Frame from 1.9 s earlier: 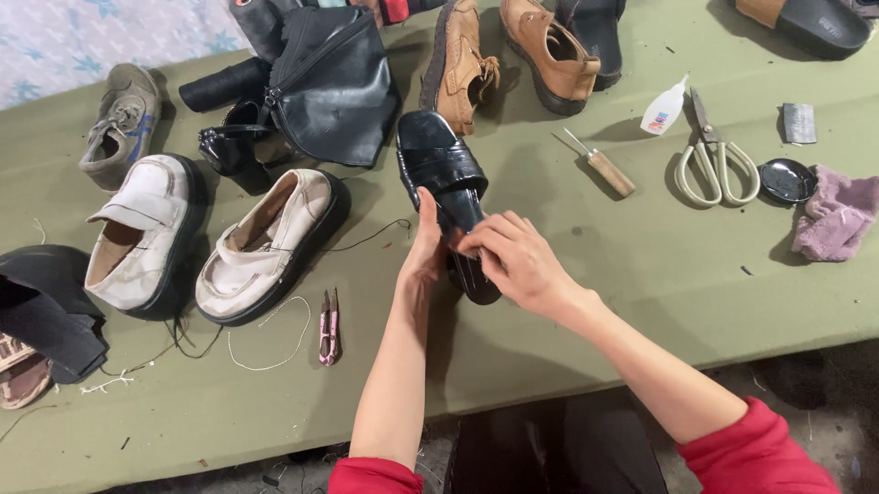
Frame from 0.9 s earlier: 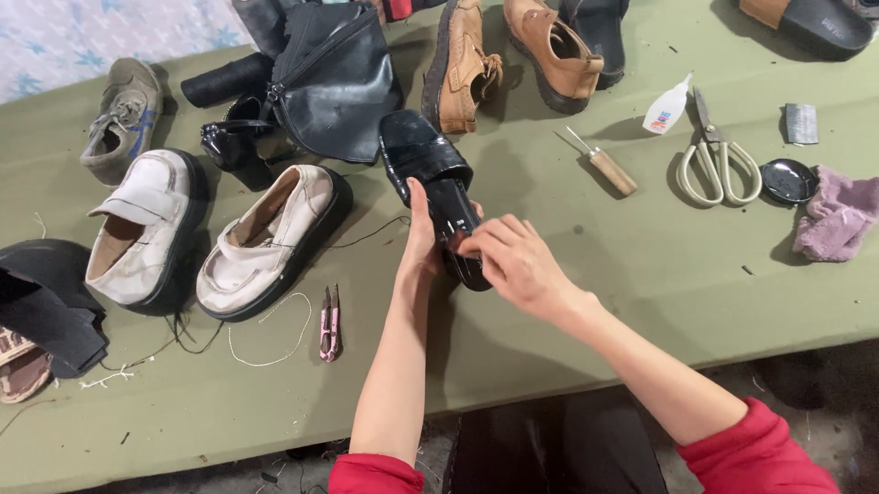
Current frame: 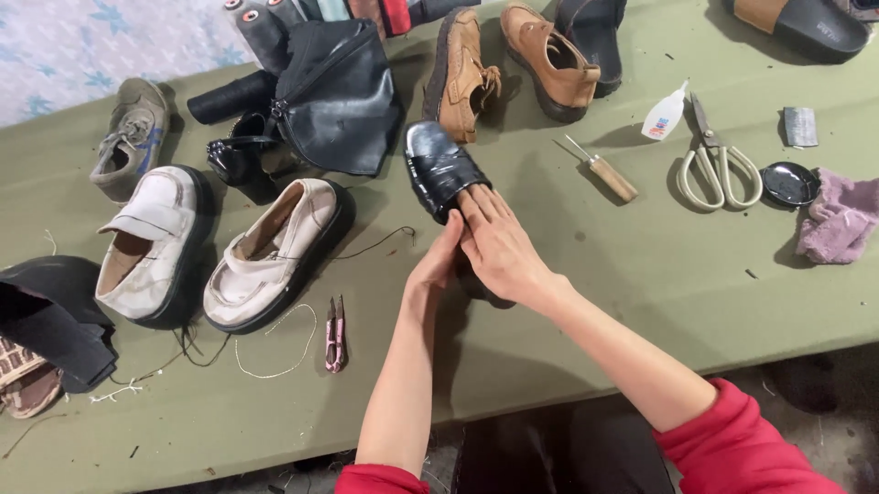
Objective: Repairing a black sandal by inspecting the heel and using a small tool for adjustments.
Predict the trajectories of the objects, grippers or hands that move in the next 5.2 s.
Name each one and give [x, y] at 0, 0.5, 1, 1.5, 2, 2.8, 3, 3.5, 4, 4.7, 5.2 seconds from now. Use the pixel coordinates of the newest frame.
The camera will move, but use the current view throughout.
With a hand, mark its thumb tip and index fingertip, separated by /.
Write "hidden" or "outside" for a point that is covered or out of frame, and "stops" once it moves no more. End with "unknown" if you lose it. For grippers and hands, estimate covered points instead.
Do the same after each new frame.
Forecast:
black heeled sandal: [453, 199] [458, 202] [452, 201] [456, 204] [456, 205] [462, 212] [462, 211] [475, 217] [473, 218] [487, 218] [488, 216]
small brown polishing sponge: [483, 249] [477, 223] [470, 198] [477, 210] [540, 232] [782, 174] [783, 176] [494, 146] [487, 158] [469, 129] [532, 119]
left hand: [465, 195]/[482, 200] [457, 194]/[483, 206] [436, 185]/[487, 205] [454, 188]/[473, 189] [468, 196]/[502, 233] [485, 222]/[487, 228] [484, 212]/[487, 226] [494, 224]/[489, 227] [494, 225]/[486, 225] [516, 230]/[509, 240] [505, 226]/[501, 232]
right hand: [461, 228]/[460, 191] [471, 234]/[452, 215] [486, 218]/[474, 198] [495, 224]/[488, 220] [569, 239]/[549, 227] [800, 177]/[792, 178] [792, 185]/[790, 183] [524, 139]/[516, 145] [504, 145]/[506, 152] [484, 142]/[479, 138] [551, 132]/[546, 128]

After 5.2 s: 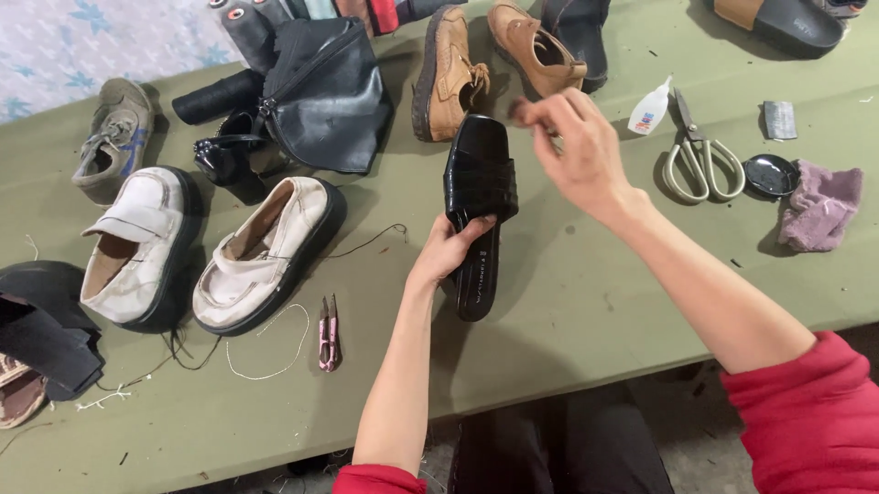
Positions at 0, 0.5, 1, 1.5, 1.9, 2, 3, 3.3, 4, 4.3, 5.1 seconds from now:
black heeled sandal: [479, 210] [477, 208] [477, 210] [473, 212] [477, 210] [477, 211] [466, 194] [425, 185] [451, 206] [456, 203] [464, 208]
small brown polishing sponge: [521, 113] [540, 110] [515, 116] [498, 132] [479, 125] [486, 132] [503, 129] [556, 153] [607, 171] [650, 177] [648, 178]
left hand: [496, 220]/[492, 226] [506, 221]/[498, 223] [504, 221]/[500, 225] [500, 222]/[496, 224] [506, 223]/[502, 229] [505, 223]/[501, 228] [467, 215]/[465, 205] [458, 184]/[461, 181] [472, 203]/[474, 198] [474, 209]/[482, 199] [479, 211]/[492, 213]
right hand: [540, 126]/[535, 122] [549, 127]/[547, 120] [527, 133]/[524, 126] [513, 141]/[506, 137] [498, 142]/[488, 138] [504, 142]/[495, 139] [506, 128]/[483, 103] [568, 156]/[556, 141] [617, 183]/[612, 168] [656, 186]/[658, 172] [652, 188]/[653, 175]

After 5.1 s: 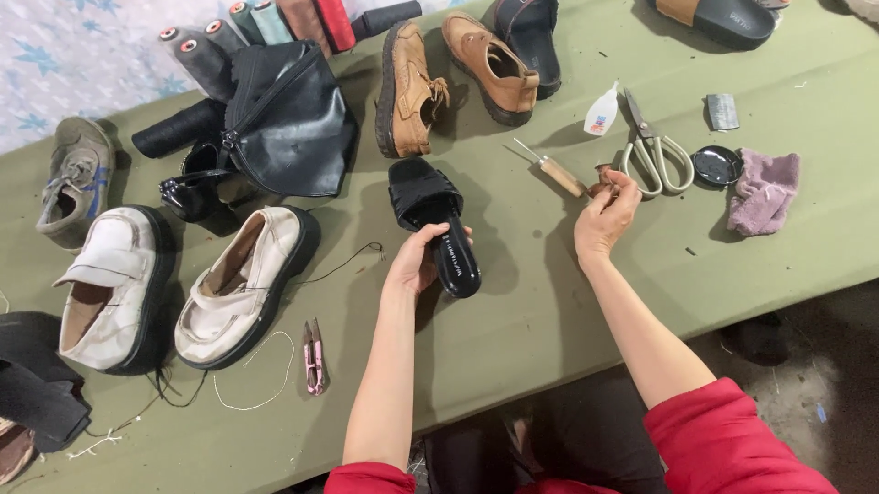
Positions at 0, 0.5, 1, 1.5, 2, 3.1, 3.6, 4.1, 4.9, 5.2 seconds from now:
black heeled sandal: [434, 224] [440, 221] [443, 221] [445, 225] [423, 240] [443, 247] [443, 247] [443, 247] [427, 241] [436, 226]
left hand: [448, 227]/[461, 228] [457, 224]/[457, 231] [461, 220]/[455, 230] [461, 214]/[454, 228] [431, 234]/[428, 268] unknown
right hand: [609, 190]/[608, 178] [615, 189]/[612, 178] [616, 192]/[617, 176] [607, 201]/[619, 174] [602, 195]/[613, 177] [599, 195]/[612, 176] [598, 199]/[608, 177] [602, 207]/[607, 178] [597, 203]/[606, 181] [565, 217]/[568, 195]

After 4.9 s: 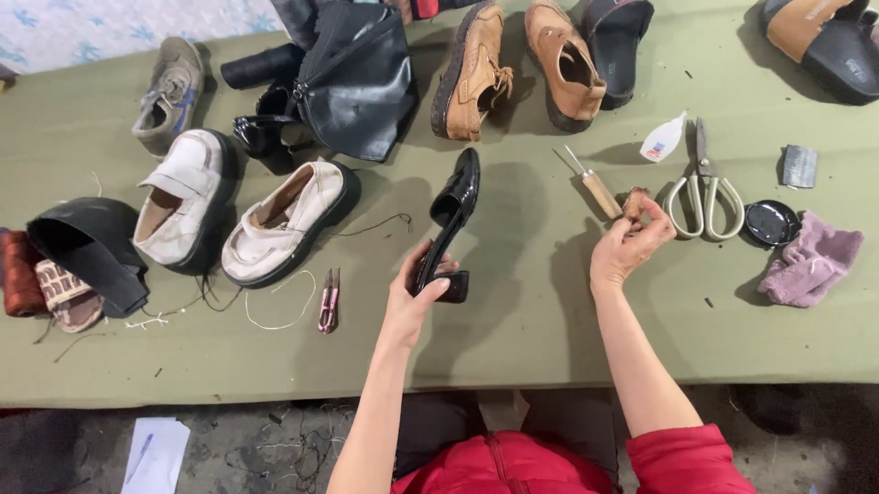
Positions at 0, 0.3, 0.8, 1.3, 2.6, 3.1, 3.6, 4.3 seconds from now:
black heeled sandal: [452, 224] [463, 211] [490, 215] [495, 207] [487, 215] [484, 212] [471, 227] [474, 227]
left hand: [447, 285]/[428, 245] [470, 283]/[437, 232] [465, 246]/[451, 211] [428, 227]/[426, 213] [472, 197]/[471, 198] [469, 201]/[457, 195] [486, 250]/[463, 223] [491, 256]/[461, 225]
right hand: [627, 227]/[641, 207] [586, 234]/[593, 214] [472, 263]/[510, 210] [492, 265]/[508, 217] [498, 267]/[499, 231] [486, 272]/[492, 231] [472, 276]/[489, 248] [607, 201]/[623, 177]

